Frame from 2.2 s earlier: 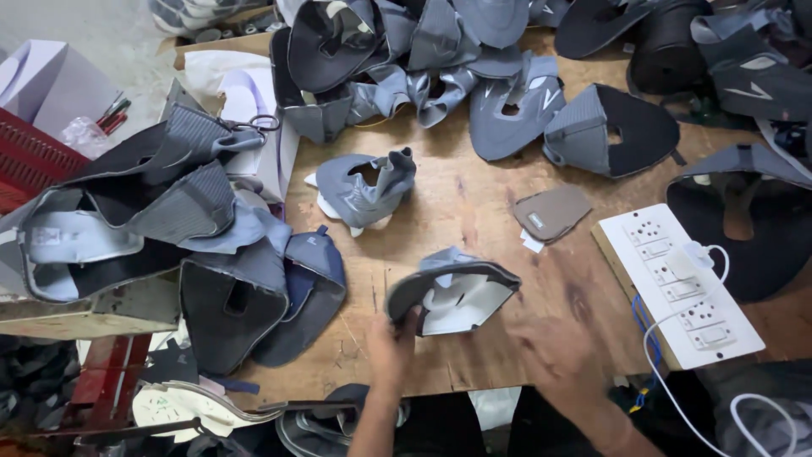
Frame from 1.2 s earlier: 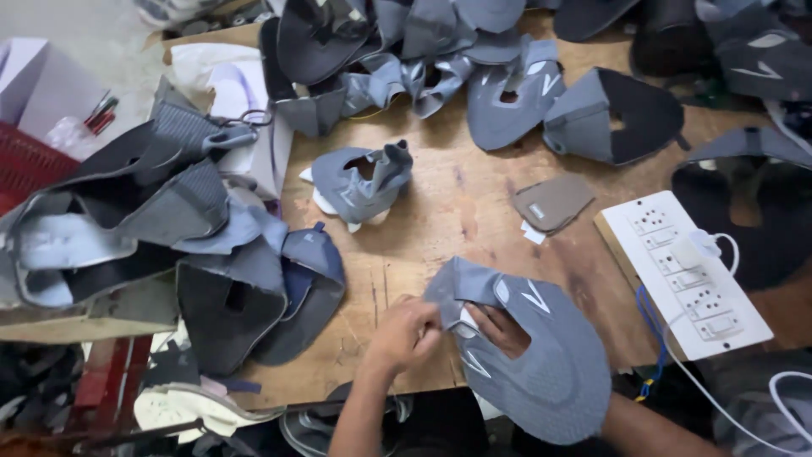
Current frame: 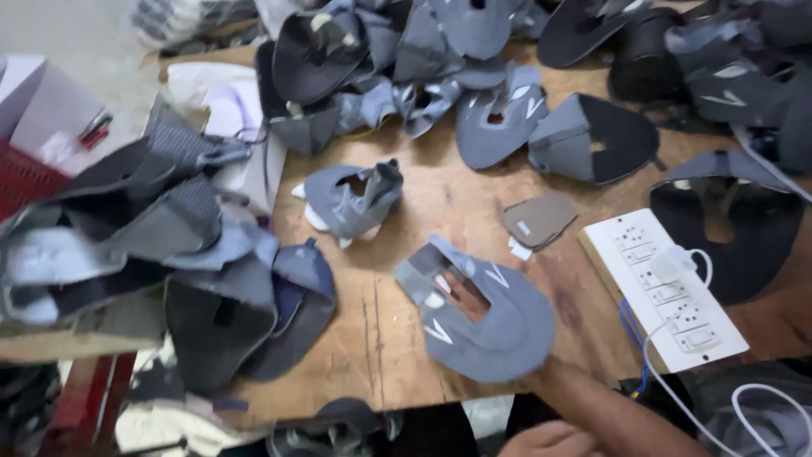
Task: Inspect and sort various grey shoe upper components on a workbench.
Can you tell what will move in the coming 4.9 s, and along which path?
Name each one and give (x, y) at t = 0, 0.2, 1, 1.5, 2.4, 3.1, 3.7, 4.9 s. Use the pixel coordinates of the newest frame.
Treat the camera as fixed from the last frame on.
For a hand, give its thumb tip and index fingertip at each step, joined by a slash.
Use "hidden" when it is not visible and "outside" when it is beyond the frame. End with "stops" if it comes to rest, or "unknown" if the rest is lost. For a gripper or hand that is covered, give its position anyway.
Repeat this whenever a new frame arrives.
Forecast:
grey shoe upper with white logo and lining: (476, 308) (456, 281) (424, 248) (439, 274) (438, 275) (443, 272) (450, 266) (467, 267)
left hand: (509, 361)/(507, 337) (501, 304)/(494, 296) (447, 257)/(443, 253) (460, 312)/(463, 309) (463, 290)/(462, 289) (457, 278)/(452, 283) (467, 278)/(458, 277) (469, 305)/(475, 273)
right hand: (460, 331)/(457, 303) (452, 333)/(454, 309) (443, 325)/(446, 290) (447, 335)/(457, 319) (446, 334)/(461, 312) (447, 326)/(459, 311) (464, 354)/(472, 317) (478, 279)/(489, 275)

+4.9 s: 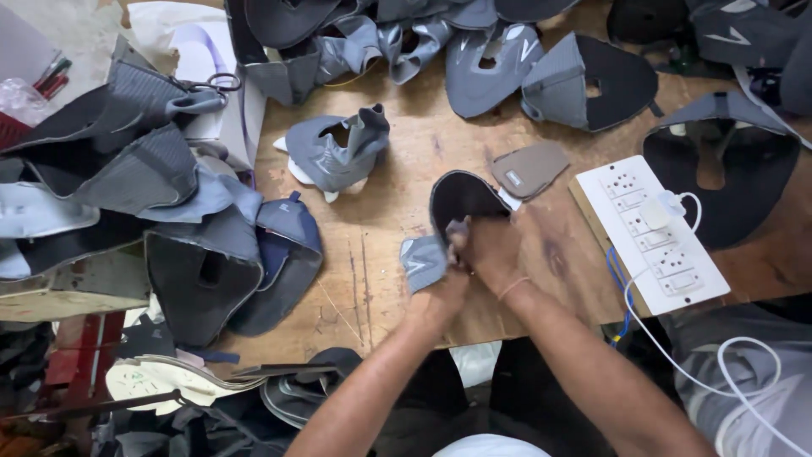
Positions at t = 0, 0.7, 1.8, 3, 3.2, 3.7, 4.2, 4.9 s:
grey shoe upper with white logo and lining: (454, 226) (466, 297) (471, 287) (470, 245) (475, 235) (461, 233) (460, 244) (488, 209)
left hand: (455, 263)/(462, 230) (470, 309)/(470, 267) (480, 319)/(472, 275) (456, 241)/(449, 233) (455, 233)/(451, 230) (433, 240)/(436, 227) (453, 240)/(443, 239) (471, 268)/(467, 248)
right hand: (466, 240)/(478, 235) (462, 296)/(451, 260) (522, 312)/(524, 287) (484, 271)/(474, 256) (475, 276)/(460, 254) (465, 278)/(450, 246) (467, 275)/(449, 253) (486, 220)/(476, 211)

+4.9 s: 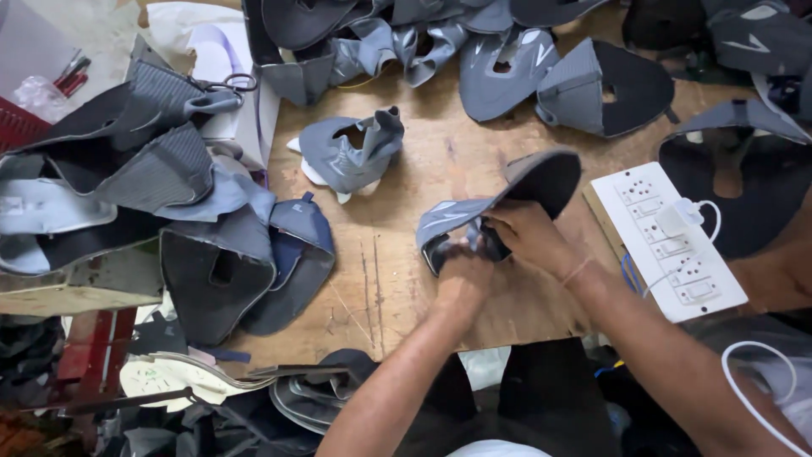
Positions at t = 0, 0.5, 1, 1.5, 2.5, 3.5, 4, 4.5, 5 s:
grey shoe upper with white logo and lining: (497, 209) (510, 216) (515, 223) (493, 249) (496, 234) (443, 250) (440, 240) (435, 247) (443, 249)
left hand: (479, 268)/(476, 248) (484, 276)/(484, 266) (483, 283)/(480, 284) (485, 280)/(477, 244) (432, 240)/(431, 214) (457, 254)/(456, 226) (460, 242)/(458, 227) (459, 252)/(456, 228) (458, 249)/(457, 225)
right hand: (495, 221)/(485, 211) (519, 231)/(510, 232) (510, 248)/(494, 248) (499, 286)/(487, 271) (457, 286)/(470, 255) (478, 262)/(478, 248) (487, 248)/(482, 226) (479, 250)/(477, 233) (487, 254)/(484, 223)

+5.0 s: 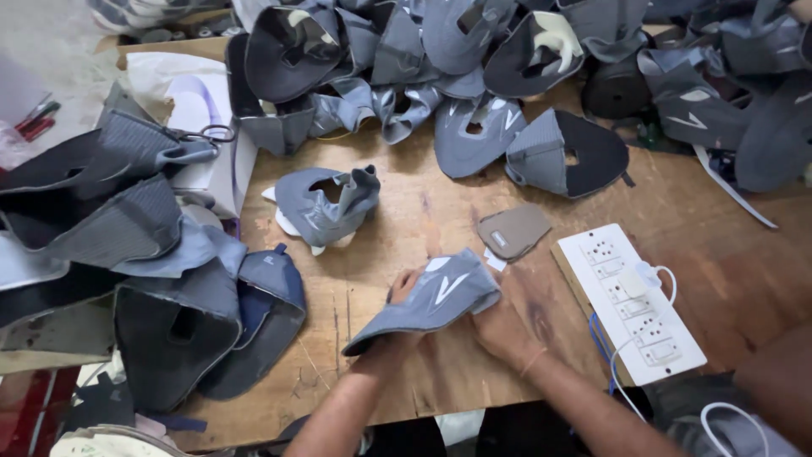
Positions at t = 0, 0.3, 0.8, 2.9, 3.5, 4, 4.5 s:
grey shoe upper with white logo and lining: (429, 298) (419, 299) (399, 324) hidden hidden hidden hidden
grey and black shoe upper with cream padding: (567, 154) (567, 154) (567, 154) (592, 156) (447, 293) (189, 204) (267, 208)
left hand: (444, 298)/(442, 274) (445, 301)/(446, 279) (426, 297)/(428, 276) unknown
right hand: (472, 304)/(469, 274) (451, 348)/(449, 310) (436, 337)/(428, 310) (563, 173)/(583, 161) (511, 328)/(503, 322) (536, 322)/(539, 299) (486, 162)/(488, 150)

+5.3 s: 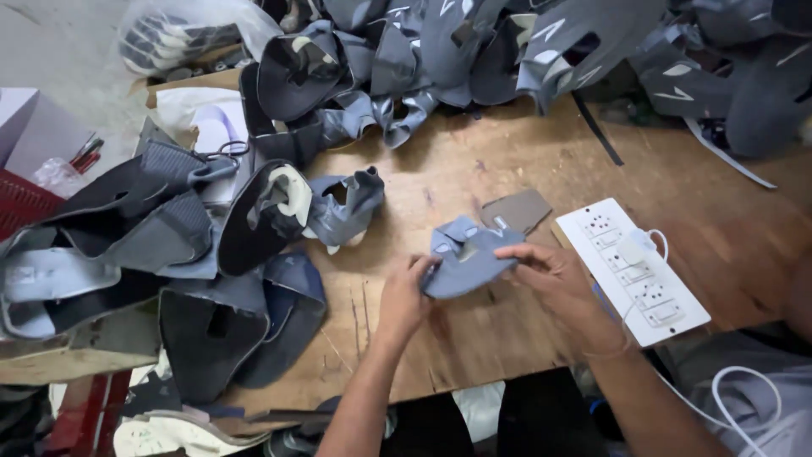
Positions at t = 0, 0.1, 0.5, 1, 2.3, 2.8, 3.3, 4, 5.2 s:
grey shoe upper with white logo and lining: (472, 256) (472, 279) (500, 312) (495, 305) (494, 320) (490, 301) (440, 259) (464, 268) (458, 278)
left hand: (421, 290)/(436, 256) (431, 292)/(438, 274) (448, 334)/(466, 296) (457, 357)/(472, 313) (414, 298)/(413, 293) (582, 335)/(560, 328) (447, 291)/(445, 289) (464, 281)/(465, 281) (458, 287)/(459, 286)
right hand: (510, 272)/(501, 254) (509, 275)/(522, 233) (519, 305)/(520, 280) (479, 343)/(482, 313) (481, 319)/(475, 285) (469, 328)/(465, 303) (455, 322)/(457, 302) (461, 331)/(459, 312) (455, 327)/(463, 306)

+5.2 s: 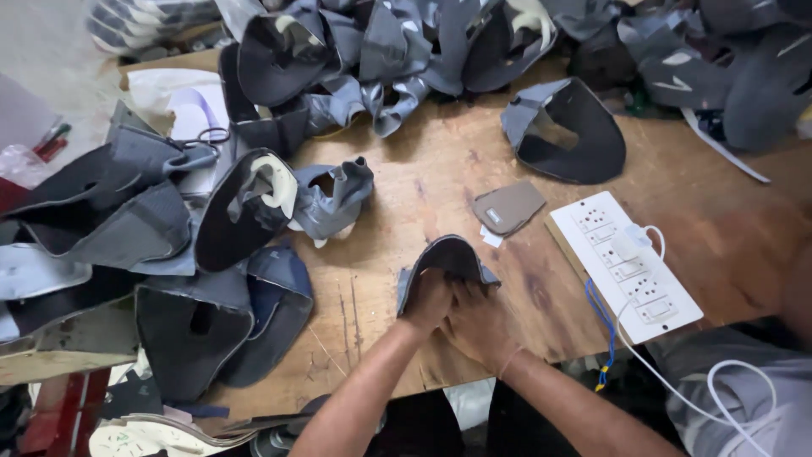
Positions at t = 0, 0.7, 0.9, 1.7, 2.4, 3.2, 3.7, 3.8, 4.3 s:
grey shoe upper with white logo and lining: (445, 270) (437, 269) (441, 279) (441, 285) (442, 295) (470, 320) (461, 339) (458, 335) (453, 321)
left hand: (445, 278)/(446, 278) (449, 280)/(446, 279) (450, 292)/(450, 289) (445, 289)/(455, 274) (452, 287)/(462, 274) (468, 341)/(474, 311) (461, 352)/(468, 323) (458, 350)/(461, 319) (461, 340)/(456, 297)
right hand: (442, 321)/(450, 300) (442, 348)/(448, 309) (431, 337)/(446, 299) (439, 334)/(447, 296) (454, 330)/(458, 297) (507, 324)/(515, 310) (473, 343)/(462, 301) (465, 340)/(455, 298) (504, 347)/(513, 326)

